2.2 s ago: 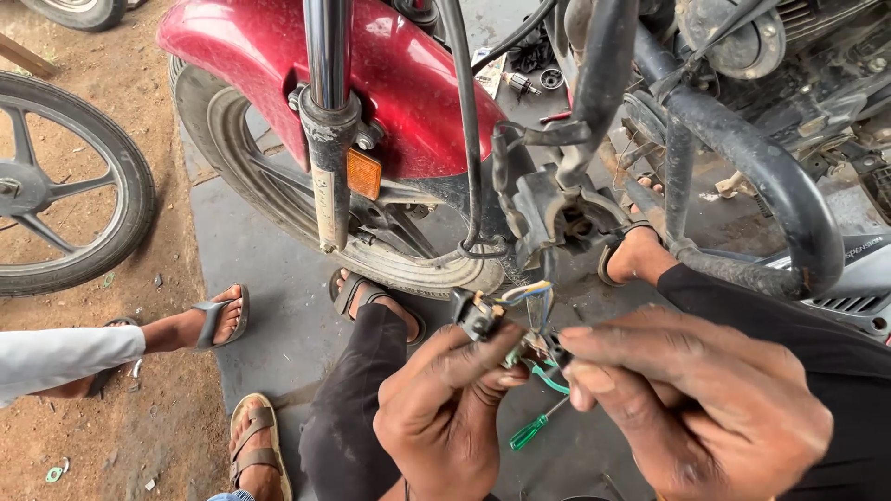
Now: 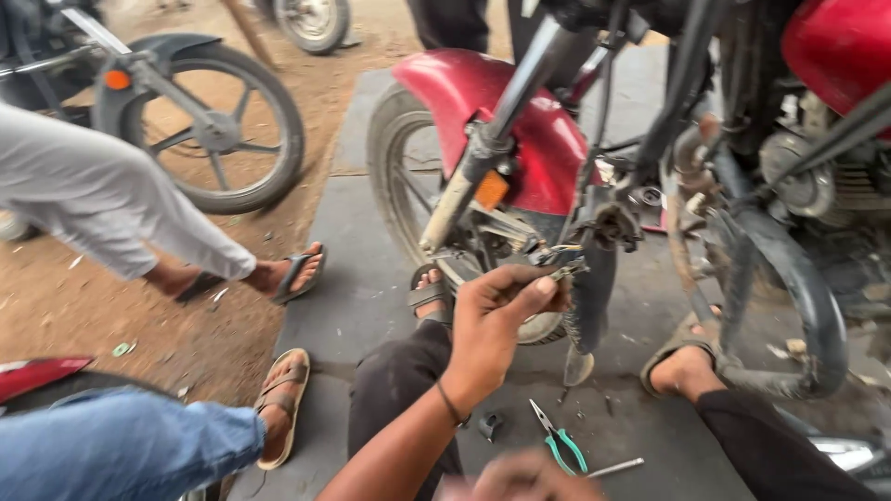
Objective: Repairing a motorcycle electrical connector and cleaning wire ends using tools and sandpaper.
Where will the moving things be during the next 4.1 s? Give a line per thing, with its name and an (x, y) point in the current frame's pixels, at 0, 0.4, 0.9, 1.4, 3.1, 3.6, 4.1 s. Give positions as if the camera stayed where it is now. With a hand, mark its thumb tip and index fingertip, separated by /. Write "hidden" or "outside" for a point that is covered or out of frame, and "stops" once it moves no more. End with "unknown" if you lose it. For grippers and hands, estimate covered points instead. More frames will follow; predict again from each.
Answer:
black wired switch connector assembly: (554, 262) (585, 293) (587, 307) (594, 327) (606, 305) (600, 312) (617, 321)
rolled pink sandpaper: hidden (647, 324) (648, 429) (614, 385) hidden (579, 407) (621, 468)
left hand: (545, 282)/(558, 275) (586, 325)/(592, 324) (590, 336)/(591, 327) (598, 355)/(589, 352) (599, 339)/(599, 323) (593, 331)/(587, 324) (597, 338)/(584, 338)
right hand: (542, 480)/(528, 449) (661, 354)/(643, 314) (625, 438)/(629, 417) (646, 394)/(619, 390) unknown

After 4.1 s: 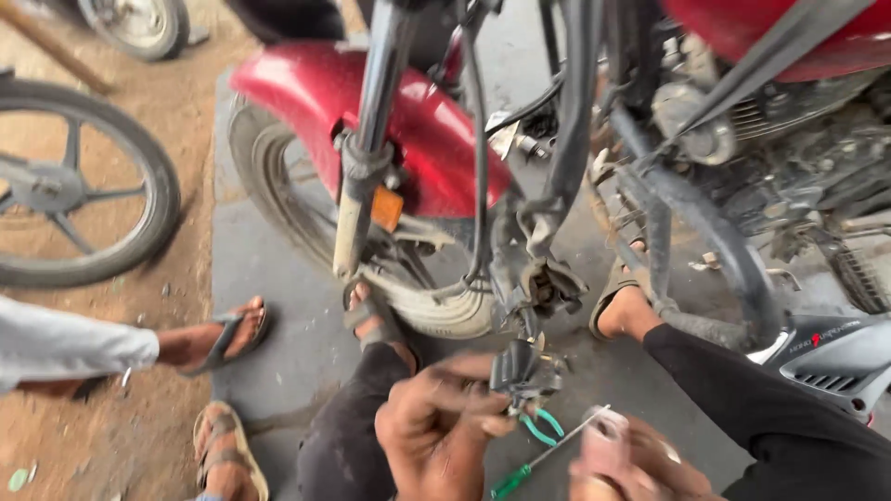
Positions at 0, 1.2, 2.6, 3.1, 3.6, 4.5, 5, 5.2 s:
black wired switch connector assembly: (523, 373) (471, 366) (477, 370) (493, 391) (467, 382) (485, 388) (491, 394) (496, 403)
rolled pink sandpaper: (603, 445) (508, 369) hidden hidden (639, 436) (560, 354) (558, 411) (546, 390)
left hand: (506, 405)/(497, 403) (485, 389)/(480, 398) (493, 387)/(487, 404) (513, 413)/(501, 427) (477, 416)/(467, 416) (508, 399)/(500, 410) (530, 408)/(507, 410) (524, 429)/(528, 415)
right hand: outside/(571, 481) (528, 408)/(537, 402) unknown

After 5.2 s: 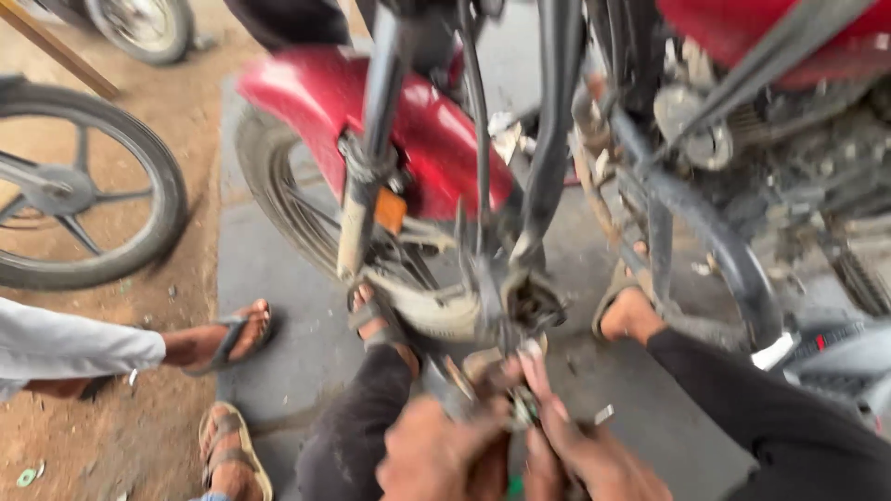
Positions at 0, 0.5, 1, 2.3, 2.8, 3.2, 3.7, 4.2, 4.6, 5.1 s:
black wired switch connector assembly: (480, 390) (438, 362) (442, 359) (429, 381) (423, 343) (430, 354) (443, 341) (451, 321) (453, 310) (458, 288)
rolled pink sandpaper: (536, 376) (593, 422) (568, 408) (518, 400) (518, 394) (518, 389) (517, 381) (557, 391) (558, 393) (540, 374)
left hand: (509, 416)/(512, 402) (472, 384)/(441, 374) (509, 386)/(472, 370) (488, 393)/(450, 386) (463, 381)/(435, 374) (464, 385)/(438, 374) (491, 378)/(460, 367) (488, 350)/(455, 338) (487, 343)/(459, 332) (464, 329)/(438, 304)
right hand: (558, 416)/(566, 378) (597, 443)/(584, 420) (566, 443)/(569, 391) (535, 439)/(546, 407) unknown

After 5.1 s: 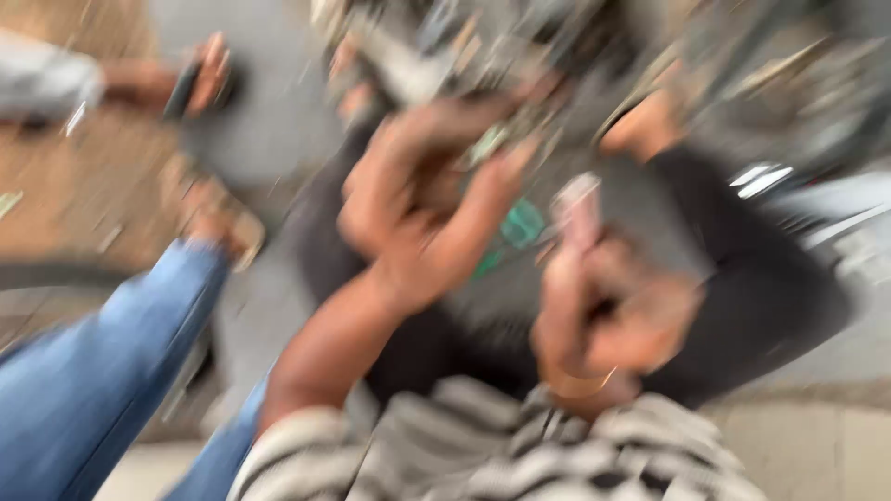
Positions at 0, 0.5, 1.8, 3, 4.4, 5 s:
black wired switch connector assembly: (508, 90) (517, 131) (488, 110) (498, 147) (536, 174) (532, 170)
rolled pink sandpaper: (579, 216) (597, 264) (718, 321) (616, 272) (644, 307) (637, 327)
left hand: (507, 152)/(477, 113) (547, 186)/(518, 166) (523, 165)/(494, 144) (499, 197)/(505, 166) (532, 194)/(522, 206) (504, 176)/(515, 178)
right hand: (585, 258)/(582, 254) (600, 291)/(600, 284) (681, 310)/(706, 276) (559, 202)/(601, 172) (576, 223)/(604, 205) (568, 236)/(601, 219)

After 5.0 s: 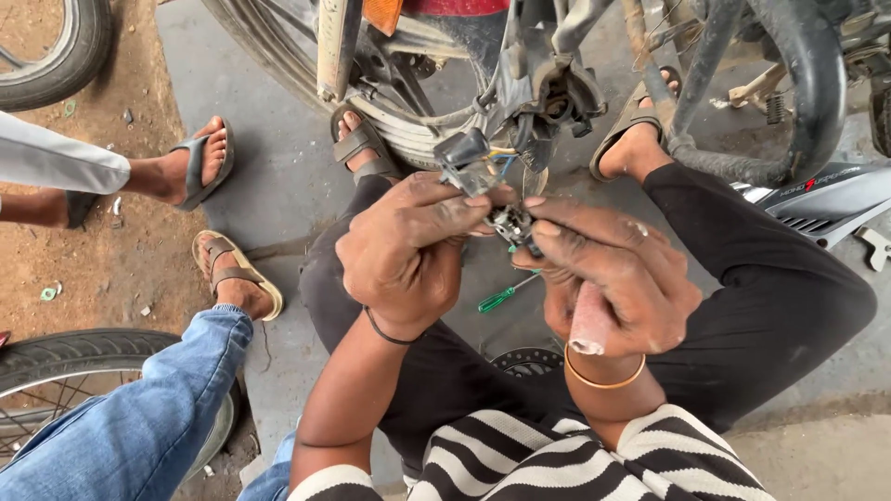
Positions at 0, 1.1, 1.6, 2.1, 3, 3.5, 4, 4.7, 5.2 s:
black wired switch connector assembly: (487, 188) (501, 184) (498, 193) (502, 190) (532, 172) (533, 198) (538, 207) (547, 199) (556, 201)
rolled pink sandpaper: (590, 319) (577, 300) (596, 280) (558, 307) (619, 297) (628, 283) (605, 281) (610, 271) (606, 273)
left hand: (466, 195)/(473, 195) (485, 216)/(493, 205) (471, 209)/(481, 195) (466, 213)/(472, 212) (541, 244)/(525, 210) (527, 219)/(536, 214) (538, 232)/(543, 231) (558, 217)/(560, 215) (542, 223)/(552, 222)
right hand: (523, 243)/(551, 226) (555, 207)/(556, 193) (533, 203)/(551, 188) (539, 208)/(543, 187) (566, 235)/(585, 211) (570, 224)/(604, 201) (544, 234)/(607, 190) (585, 206)/(618, 174) (557, 225)/(605, 192)

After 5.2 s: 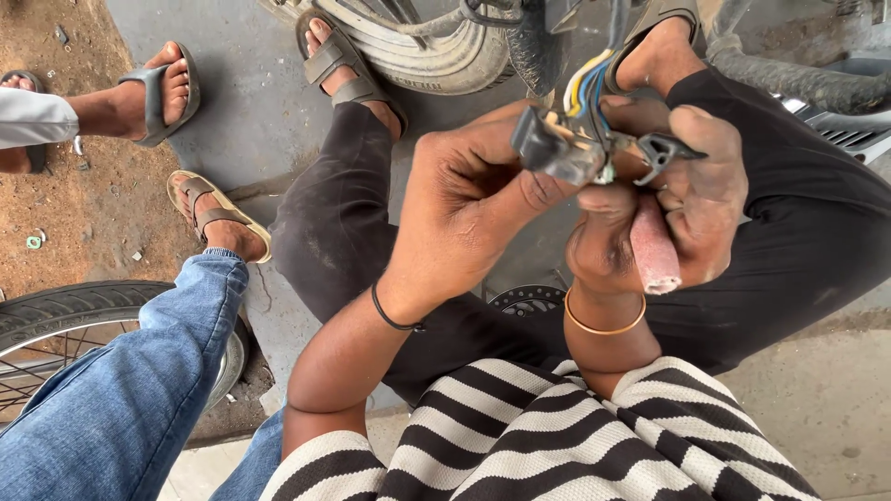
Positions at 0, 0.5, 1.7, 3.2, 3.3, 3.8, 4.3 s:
black wired switch connector assembly: (588, 150) (568, 154) (614, 188) (615, 228) (625, 237) (633, 223) (612, 237)
rolled pink sandpaper: (653, 248) (626, 262) (775, 273) (721, 278) (725, 282) (719, 280) (715, 286)
left hand: (569, 182)/(580, 176) (583, 178)/(585, 170) (600, 236)/(579, 160) (606, 240)/(564, 177) (610, 250)/(566, 185) (614, 244)/(559, 188) (606, 238)/(553, 194)
right hand: (590, 184)/(657, 135) (583, 180)/(659, 133) (729, 196)/(698, 155) (664, 228)/(635, 174) (687, 215)/(655, 162) (682, 223)/(666, 157) (672, 225)/(665, 171)

